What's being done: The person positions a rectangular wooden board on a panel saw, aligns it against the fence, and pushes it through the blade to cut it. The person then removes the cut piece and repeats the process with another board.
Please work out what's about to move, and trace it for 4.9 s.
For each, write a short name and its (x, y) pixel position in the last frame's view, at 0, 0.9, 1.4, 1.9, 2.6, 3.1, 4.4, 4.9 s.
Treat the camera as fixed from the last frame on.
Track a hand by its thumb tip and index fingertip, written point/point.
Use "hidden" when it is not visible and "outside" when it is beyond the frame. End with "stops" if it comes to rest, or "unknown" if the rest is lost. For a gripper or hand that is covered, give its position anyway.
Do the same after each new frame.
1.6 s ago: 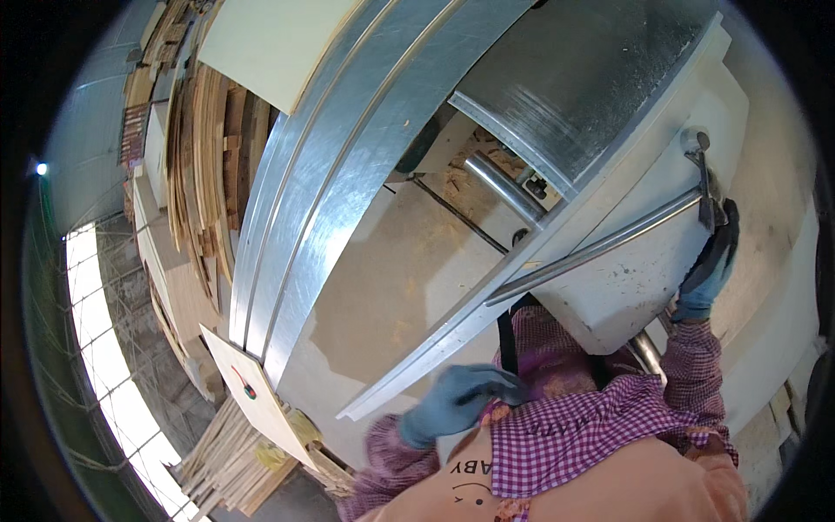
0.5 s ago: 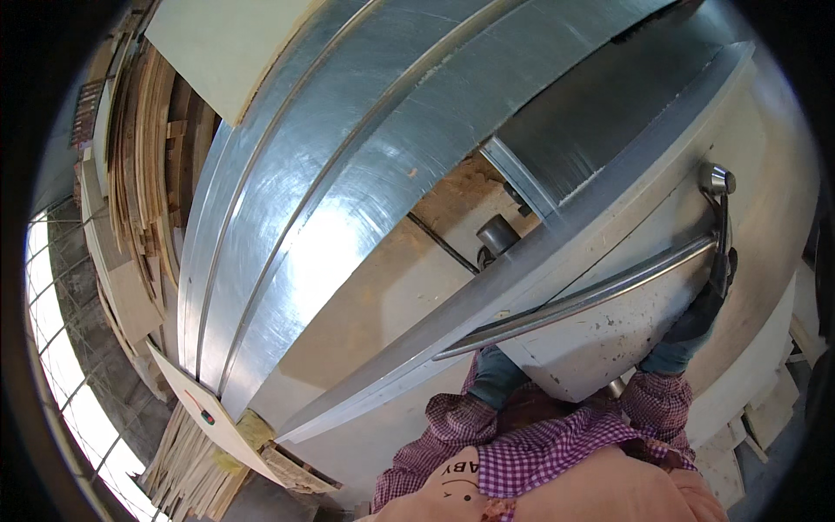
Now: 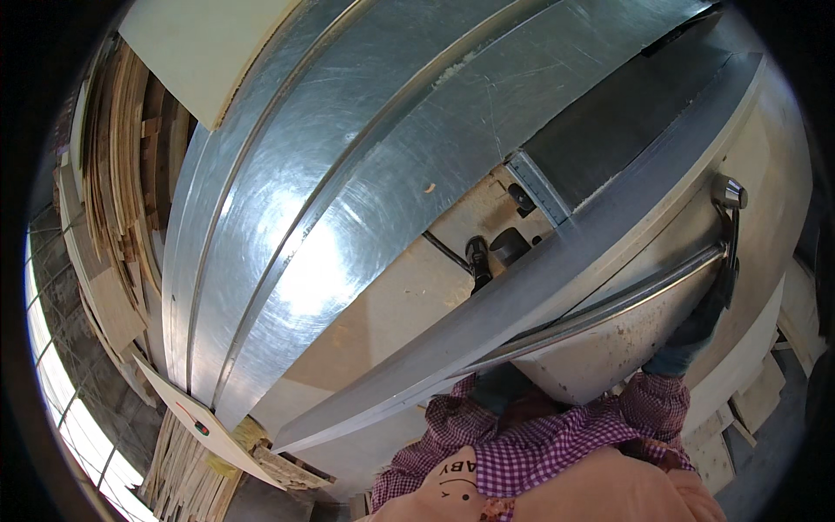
aluminium rip fence with white clamp block: (594, 248) (569, 257) (566, 256) (575, 259) (576, 260) (574, 255) (579, 254) (582, 254)
left hand: (538, 362)/(536, 337) (327, 412)/(334, 389) (321, 413)/(333, 393) (334, 395)/(343, 373) (323, 416)/(338, 390) (320, 420)/(332, 394) (325, 415)/(337, 387) (332, 431)/(337, 401)
right hand: (700, 287)/(721, 261) (640, 222)/(633, 171) (638, 221)/(625, 183) (647, 235)/(630, 191) (642, 240)/(634, 188) (629, 233)/(623, 187) (626, 237)/(624, 183) (638, 220)/(629, 170)

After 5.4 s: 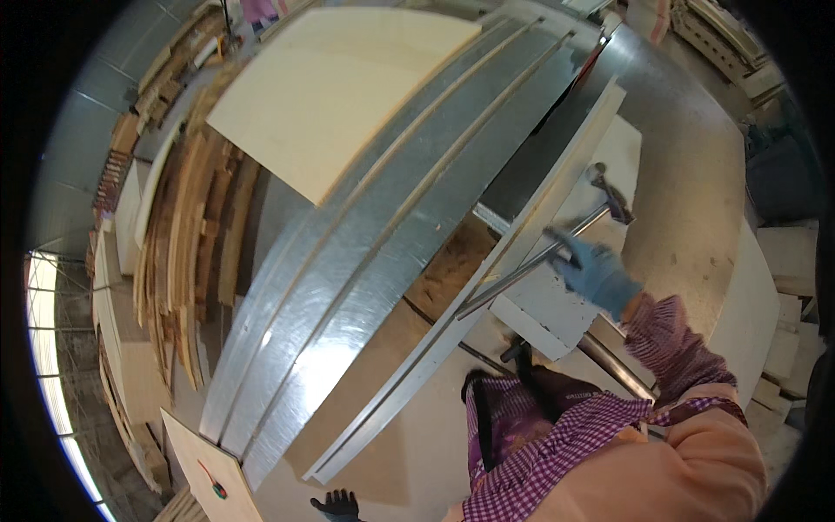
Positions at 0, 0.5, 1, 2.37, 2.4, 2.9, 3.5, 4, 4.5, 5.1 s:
steel claw hammer: (545, 253) (589, 259) (602, 438) (555, 401) (550, 402) (551, 432) (597, 323) (600, 243) (583, 293) hidden
aluminium rip fence with white clamp block: (515, 248) (515, 248) (472, 285) (482, 289) (474, 291) (474, 295) (494, 298) (531, 298) stops
left hand: (311, 497)/(326, 490) (298, 444)/(322, 431) (302, 431)/(318, 420) (337, 447)/(322, 431) (335, 450)/(320, 433) (304, 439)/(320, 426) (303, 437)/(322, 422) (385, 474)/(400, 462) (419, 518)/(425, 505) outside
right hand: (554, 259)/(552, 237) (564, 262)/(576, 245) (588, 452)/(586, 444) (555, 400)/(562, 385) (555, 399)/(562, 383) (554, 430)/(562, 414) (597, 316)/(590, 310) (613, 273)/(611, 242) (481, 324)/(477, 305) (271, 519)/(264, 511)

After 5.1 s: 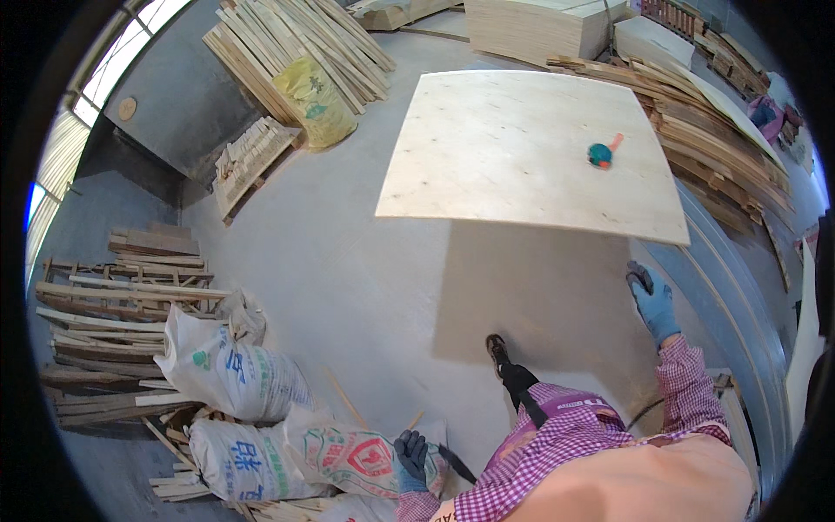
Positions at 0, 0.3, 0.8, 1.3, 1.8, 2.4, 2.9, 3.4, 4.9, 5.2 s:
left hand: (393, 439)/(404, 432) (326, 383)/(339, 377) (274, 295)/(285, 298) (290, 162)/(299, 165) (350, 105)/(354, 110) (489, 33)/(491, 38) (592, 62)/(593, 68) (644, 100)/(642, 107) (791, 262)/(786, 267) (802, 277)/(799, 290)
right hand: (631, 280)/(633, 266) (493, 212)/(493, 195) (401, 167)/(416, 140) (421, 117)/(438, 99) (472, 102)/(489, 93) (478, 106)/(489, 107) (571, 107)/(581, 111) (641, 122)/(647, 124) (780, 344)/(776, 344) (783, 371)/(775, 374)

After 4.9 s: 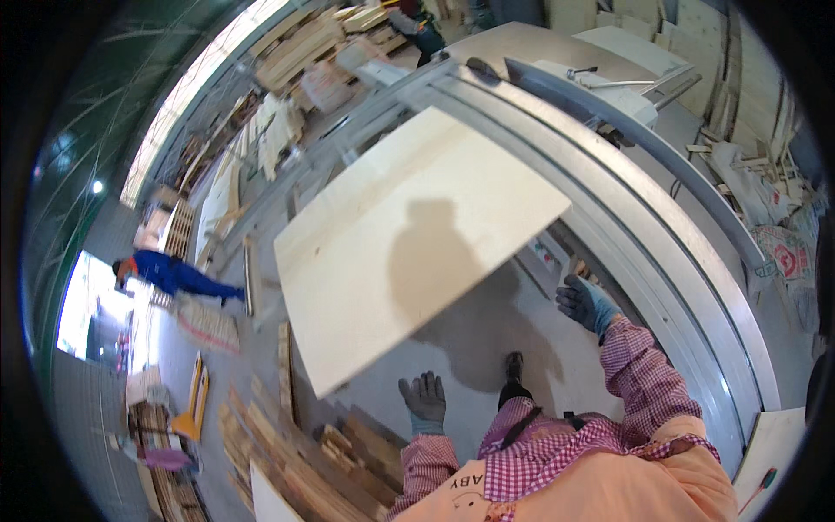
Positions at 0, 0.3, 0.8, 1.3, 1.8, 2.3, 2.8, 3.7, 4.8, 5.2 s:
plywood board with a darker stripe: (407, 235) (419, 225) (476, 253) (518, 253) (497, 236) (517, 257) (546, 265) (555, 272) (553, 229) (530, 192)
metal sliding saw table with support frame: (633, 228) (633, 228) (633, 228) (633, 228) (633, 228) (633, 228) (457, 104) (458, 109) (438, 96) (427, 85)
left hand: (398, 379)/(415, 376) (380, 340)/(393, 325) (395, 397)/(402, 383) (395, 340)/(405, 327) (407, 320)/(421, 310) (425, 322)/(438, 318) (354, 241)/(344, 241) (356, 247)/(350, 253) (367, 293)/(354, 284) (362, 296)/(348, 289)
right hand: (572, 277)/(565, 281) (531, 229)/(530, 236) (602, 336)/(597, 333) (586, 412)/(575, 411) (650, 403)/(655, 403) (634, 451)/(633, 452) (635, 463)/(641, 469) (650, 473)/(652, 476) (632, 415)/(621, 412) (609, 365)/(592, 369)

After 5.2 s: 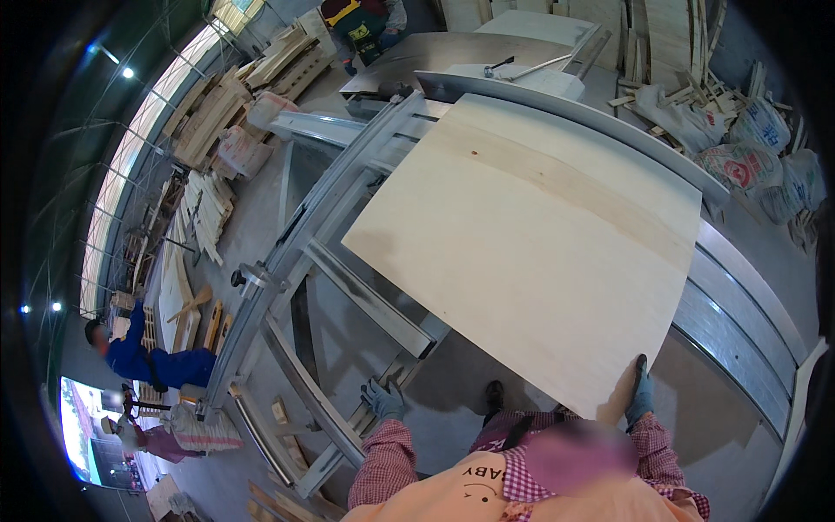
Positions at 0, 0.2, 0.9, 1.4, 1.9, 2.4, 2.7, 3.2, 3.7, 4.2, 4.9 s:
plywood board with a darker stripe: (538, 238) (530, 235) (509, 224) (512, 222) (507, 212) (512, 216) (516, 219) (514, 218) (524, 218) stops
metal sliding saw table with support frame: (395, 144) (394, 141) (694, 273) (692, 267) (695, 250) (701, 249) (701, 249) (699, 249) (700, 253) (707, 259) (706, 266)
left hand: (391, 383)/(371, 379) (388, 383)/(371, 381) (386, 381)/(371, 380) (503, 376)/(503, 375) (531, 360)/(533, 361) (529, 359)/(523, 360) (527, 356)/(525, 356) (523, 350)/(513, 366) (527, 363)/(527, 359) (533, 364)/(531, 358) (533, 361)/(535, 355)
right hand: (644, 359)/(627, 365) (632, 349)/(617, 358) (598, 325)/(584, 340) (588, 329)/(593, 350) (619, 292)/(601, 260) (618, 296)/(594, 257) (618, 298)/(593, 256) (621, 302)/(594, 252) (614, 291)/(589, 252) stops

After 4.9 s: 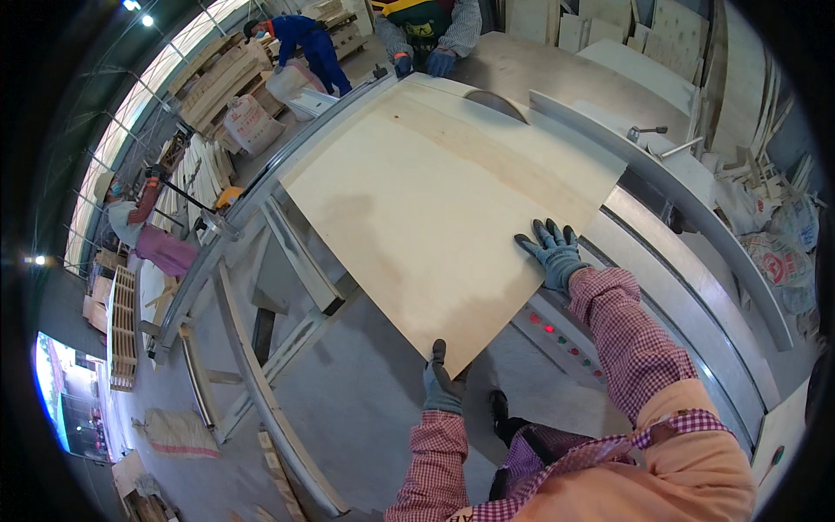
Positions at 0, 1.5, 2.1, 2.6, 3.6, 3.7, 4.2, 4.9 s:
plywood board with a darker stripe: (450, 198) (446, 210) (435, 215) (438, 216) (436, 219) (436, 218) (439, 198) (445, 186)
metal sliding saw table with support frame: (652, 268) (655, 283) (654, 280) (655, 278) (657, 269) (655, 265) (649, 244) (633, 235)
left hand: (437, 341)/(445, 338) (440, 357)/(452, 351) (450, 371)/(459, 366) (446, 373)/(455, 369) (432, 370)/(451, 363) (433, 369)/(452, 362) (430, 335)/(444, 334) (430, 316)/(445, 317)
right hand: (543, 285)/(518, 239) (543, 292)/(518, 250) (549, 303)/(525, 260) (546, 307)/(521, 264) (558, 314)/(538, 272) (557, 314)/(538, 272) (550, 297)/(537, 239) (536, 283)/(524, 235)

